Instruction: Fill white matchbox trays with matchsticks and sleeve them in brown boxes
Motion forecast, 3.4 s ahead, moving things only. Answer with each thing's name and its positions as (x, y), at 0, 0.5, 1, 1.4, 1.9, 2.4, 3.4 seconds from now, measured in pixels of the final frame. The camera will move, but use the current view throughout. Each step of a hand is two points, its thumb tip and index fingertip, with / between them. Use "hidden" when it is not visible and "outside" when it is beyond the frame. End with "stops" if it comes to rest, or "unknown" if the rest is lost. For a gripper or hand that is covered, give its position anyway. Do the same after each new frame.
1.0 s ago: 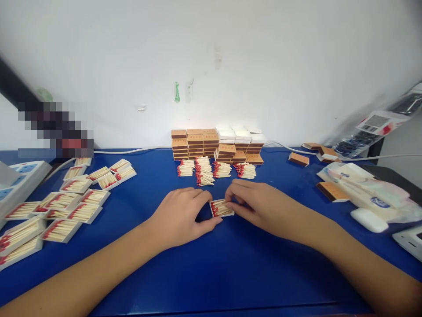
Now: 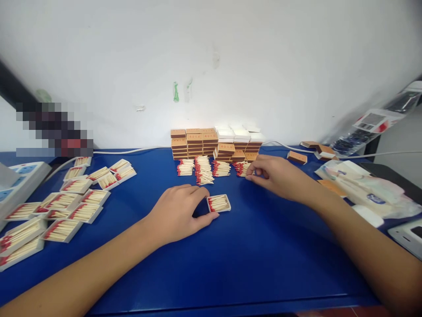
red-tipped matchstick: hidden (246, 178) (247, 182) (240, 189) (221, 209) hidden hidden
right hand: (250, 175)/(250, 178) (248, 177)/(249, 181) (244, 180)/(251, 185) (239, 187)/(247, 193) (224, 206)/(232, 213) (250, 182)/(254, 184) (243, 182)/(250, 188)

